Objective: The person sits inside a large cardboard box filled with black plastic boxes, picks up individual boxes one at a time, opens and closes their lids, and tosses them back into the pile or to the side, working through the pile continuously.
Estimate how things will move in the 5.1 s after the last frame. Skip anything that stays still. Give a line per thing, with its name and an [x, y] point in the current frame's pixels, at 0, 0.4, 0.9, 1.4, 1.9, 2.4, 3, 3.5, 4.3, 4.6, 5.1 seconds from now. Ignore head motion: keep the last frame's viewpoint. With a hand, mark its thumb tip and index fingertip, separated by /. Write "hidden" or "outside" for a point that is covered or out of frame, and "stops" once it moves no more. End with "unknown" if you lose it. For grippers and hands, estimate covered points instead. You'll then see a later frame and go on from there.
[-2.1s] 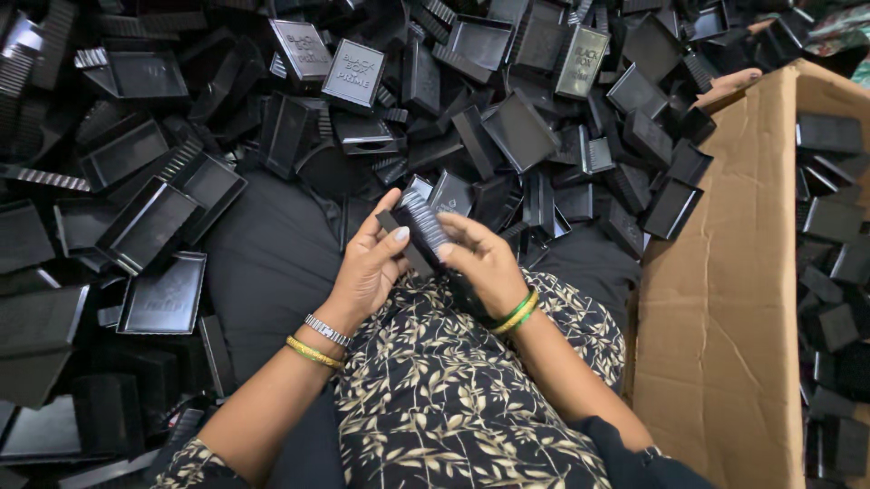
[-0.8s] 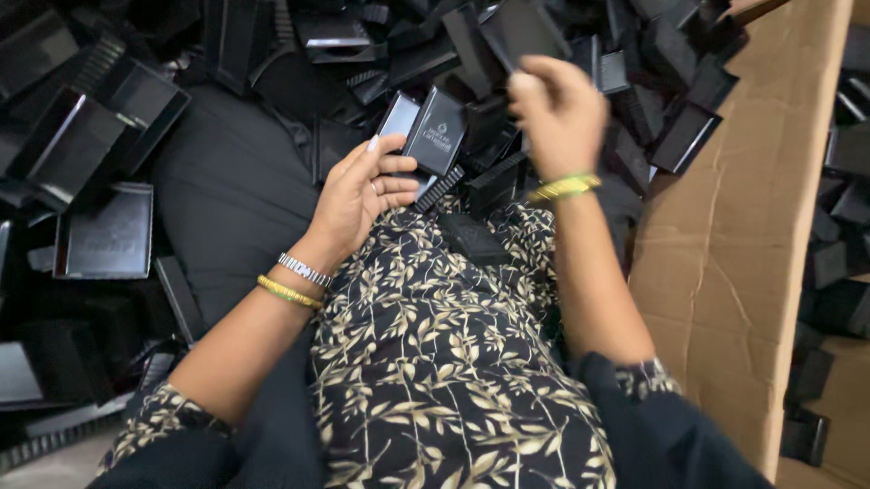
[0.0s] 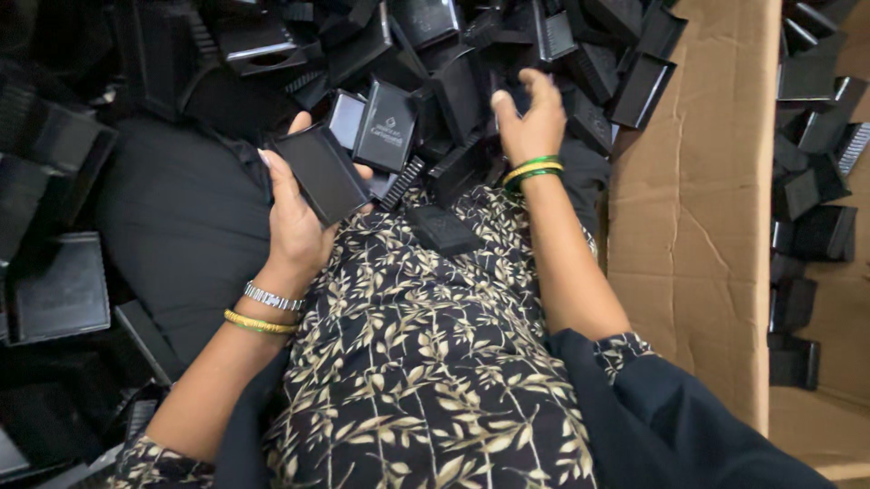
black plastic box base: [324, 173] [337, 176] [358, 169] [334, 167] [365, 178] outside hidden hidden hidden hidden hidden
black ribbed box lid: hidden [492, 27] [398, 133] [373, 148] [376, 170] outside hidden hidden hidden hidden hidden
black ribbed box lid: hidden hidden hidden hidden hidden hidden hidden hidden [488, 73] [388, 137] [377, 161]
left hand: [263, 153]/[307, 113] [290, 150]/[323, 121] [349, 169]/[331, 121] [330, 159]/[316, 119] [335, 162]/[349, 141] [322, 152]/[355, 142] [339, 162]/[361, 151] [324, 155]/[360, 152] [291, 155]/[318, 111] [319, 156]/[309, 108] [353, 163]/[344, 122]
right hand: [493, 92]/[513, 75] [506, 55]/[511, 19] [428, 154]/[422, 115] [393, 180]/[385, 142] [386, 189]/[379, 151] [713, 41]/[707, 33] [436, 32]/outside [392, 150]/[377, 166] [492, 98]/[521, 83] [412, 165]/[415, 115] [390, 178]/[385, 142]

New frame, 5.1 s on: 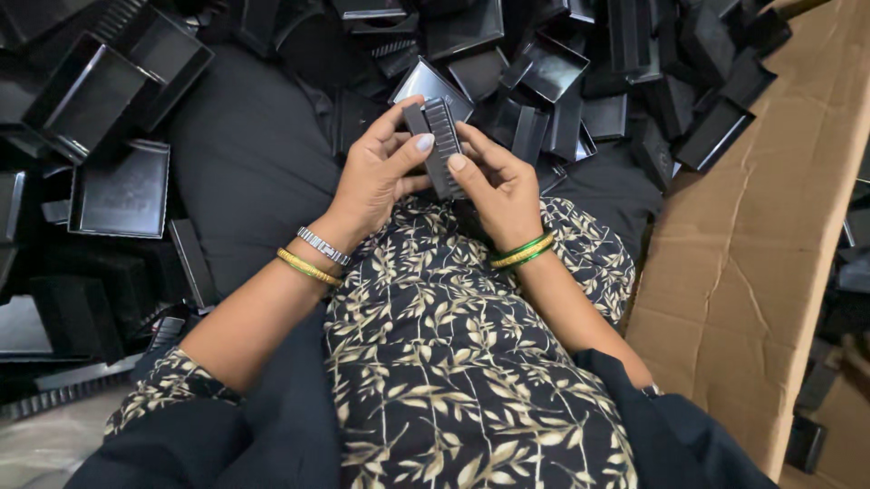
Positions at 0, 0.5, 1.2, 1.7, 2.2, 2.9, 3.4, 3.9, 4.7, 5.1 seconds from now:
black plastic box base: [424, 147] [422, 145] [780, 117] hidden hidden hidden hidden hidden hidden hidden
black ribbed box lid: [444, 143] [433, 143] [788, 110] hidden hidden hidden hidden hidden hidden hidden
black plastic box base: [527, 136] [527, 136] [527, 136] [529, 141] [434, 163] [417, 151] [433, 160] [433, 162] hidden hidden
black ribbed box lid: [551, 68] [551, 68] [551, 68] [551, 68] [551, 68] [447, 162] [459, 139] [443, 157] hidden hidden
left hand: [421, 139]/[420, 97] [419, 142]/[420, 104] [403, 128]/[428, 133] [416, 141]/[439, 149] [401, 126]/[449, 147] [418, 143]/[414, 93] [434, 155]/[424, 98] [436, 157]/[427, 107] [421, 140]/[437, 131] [427, 147]/[446, 149]
right hand: [454, 162]/[455, 126] [442, 179]/[441, 136] [785, 149]/[767, 128] [501, 154]/[513, 159] [532, 104]/[544, 80] [474, 172]/[461, 148] [467, 170]/[469, 130] [439, 194]/[451, 140] [800, 92]/[767, 82] [501, 97]/[521, 84]

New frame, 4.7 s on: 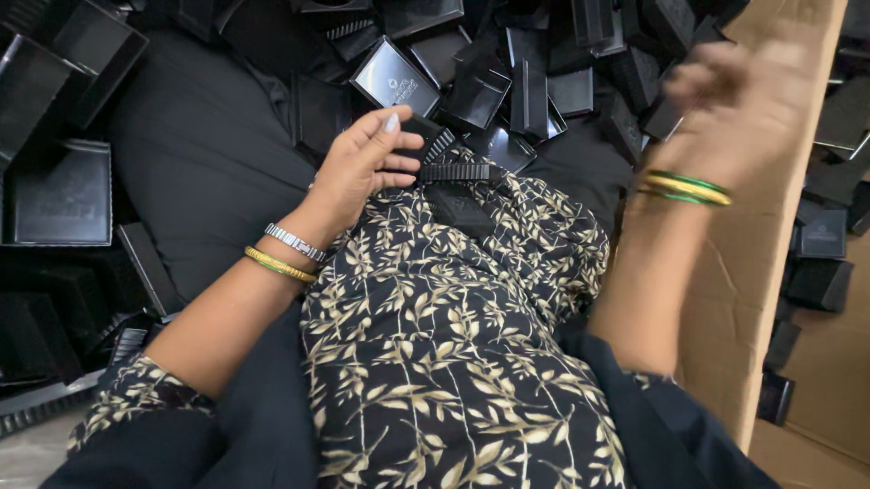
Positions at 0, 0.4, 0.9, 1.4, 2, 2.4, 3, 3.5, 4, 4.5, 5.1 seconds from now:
black plastic box base: [480, 98] [474, 93] [376, 128] [394, 134] [392, 136] [395, 138] [804, 34] hidden hidden hidden hidden
black ribbed box lid: hidden hidden hidden [485, 77] [414, 124] [406, 134] [809, 28] hidden hidden hidden hidden
black plastic box base: hidden hidden hidden hidden [448, 57] [448, 57] [448, 57] [454, 53] [385, 125] [372, 119] [373, 118]
black ribbed box lid: hidden hidden hidden hidden hidden hidden hidden hidden hidden [487, 47] [422, 148]
left hand: [390, 122]/[407, 112] [397, 129]/[417, 130] [336, 92]/[393, 101] [374, 111]/[377, 76] [395, 129]/[383, 72] [393, 129]/[382, 83] [363, 106]/[396, 108] [375, 110]/[409, 128] [378, 109]/[414, 118] [333, 89]/[351, 55] [383, 114]/[362, 63]
right hand: [768, 53]/[736, 44] [470, 73]/[490, 57] [431, 136]/[432, 134] [494, 115]/[519, 79] [437, 149]/[426, 118] [404, 185]/[413, 122] [784, 81]/[734, 64] [476, 57]/[497, 23] [442, 132]/[435, 124] [479, 85]/[492, 65] [433, 137]/[425, 109]

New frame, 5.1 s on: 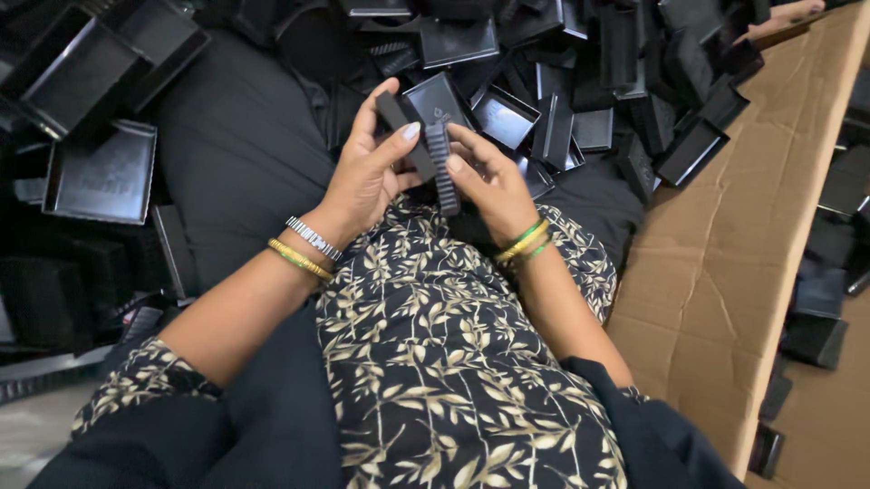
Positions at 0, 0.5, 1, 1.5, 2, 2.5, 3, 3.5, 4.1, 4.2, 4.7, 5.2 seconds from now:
black plastic box base: [405, 136] [430, 168] [441, 169] hidden hidden hidden hidden hidden hidden hidden hidden hidden
black plastic box base: [458, 39] [458, 39] [458, 39] [458, 39] [456, 52] [397, 149] [409, 158] [402, 144] [420, 158] [429, 150] hidden hidden
black ribbed box lid: [504, 117] [504, 117] [504, 117] [504, 117] [501, 118] [497, 118] [496, 119] [437, 153] [428, 156] [437, 147] hidden hidden
left hand: [412, 133]/[397, 84] [435, 166]/[427, 112] [425, 156]/[429, 134] [427, 145]/[439, 140] [385, 116]/[431, 132] [358, 107]/[400, 106] [385, 120]/[403, 106] [399, 130]/[396, 87] [417, 150]/[413, 107] [401, 136]/[412, 115] [390, 120]/[425, 131] [409, 139]/[431, 146]
right hand: [455, 159]/[451, 132] [452, 163]/[438, 146] [482, 174]/[473, 178] [658, 80]/[665, 68] [465, 95]/[472, 90] [492, 144]/[500, 113] [496, 143]/[505, 139] [464, 154]/[449, 132] [422, 198]/[432, 143] [429, 197]/[432, 153] [773, 129]/[783, 115] [526, 149]/[559, 124]

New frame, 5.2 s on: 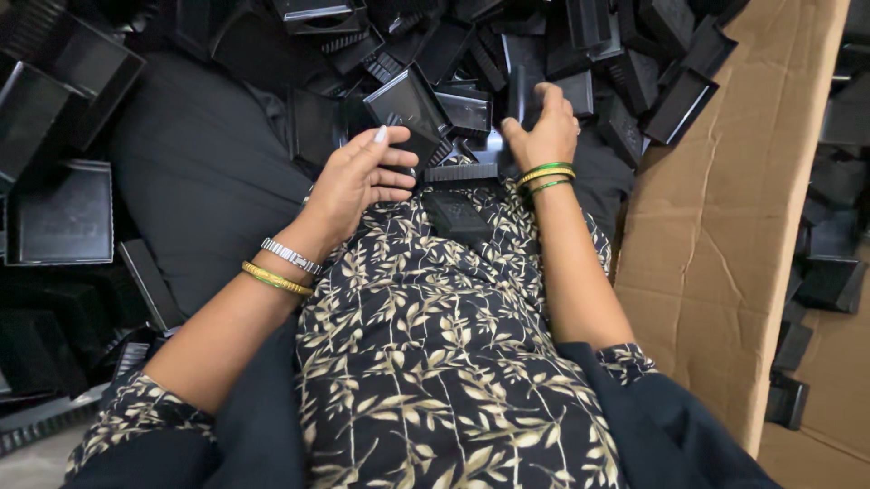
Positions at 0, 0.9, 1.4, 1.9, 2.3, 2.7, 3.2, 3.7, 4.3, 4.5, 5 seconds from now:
black plastic box base: [525, 98] [489, 98] [376, 151] [373, 144] [383, 148] [384, 150] [418, 166] hidden hidden hidden hidden
black ribbed box lid: hidden hidden [478, 99] [431, 122] [410, 131] [393, 144] [425, 159] hidden hidden hidden hidden
left hand: [379, 134]/[405, 137] [386, 138]/[412, 134] [315, 107]/[380, 99] [360, 126]/[366, 87] [378, 136]/[366, 86] [386, 142]/[379, 96] [379, 132]/[400, 132] [378, 133]/[404, 134] [359, 122]/[408, 137] [339, 111]/[397, 120] [348, 114]/[389, 100]
right hand: [507, 126]/[538, 95] [515, 111]/[518, 92] [482, 83]/[495, 57] [472, 127]/[468, 100] [424, 164]/[419, 128] [413, 171]/[406, 126] [457, 161]/[451, 156] [564, 83]/[577, 74] [431, 151]/[433, 153] [510, 76]/[513, 39] [536, 88]/[513, 33]

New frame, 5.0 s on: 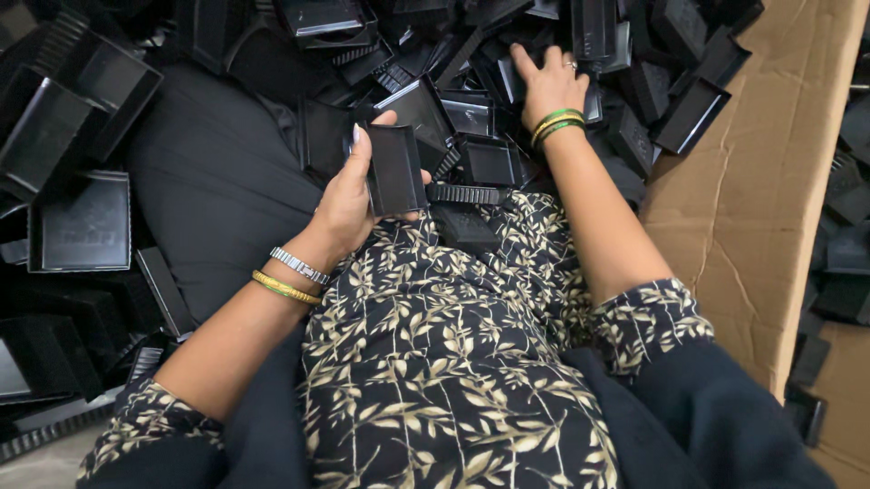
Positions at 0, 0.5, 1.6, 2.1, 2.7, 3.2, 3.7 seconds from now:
black ribbed box lid: [517, 76] [493, 87] [416, 167] hidden hidden hidden hidden
black plastic box base: hidden hidden hidden hidden [443, 95] [379, 155] [381, 158]
black ribbed box lid: hidden hidden hidden hidden hidden [467, 82] [429, 158]
left hand: [356, 129]/[395, 114] [378, 142]/[392, 113] [373, 137]/[396, 131] [370, 135]/[403, 134] [375, 138]/[404, 127] [336, 120]/[367, 90] [368, 136]/[374, 104]
right hand: [540, 99]/[518, 46] [475, 124]/[487, 72] [432, 187]/[419, 171] [728, 92]/[736, 86] [476, 115]/[481, 128] [492, 99]/[490, 84] [463, 152]/[452, 126]

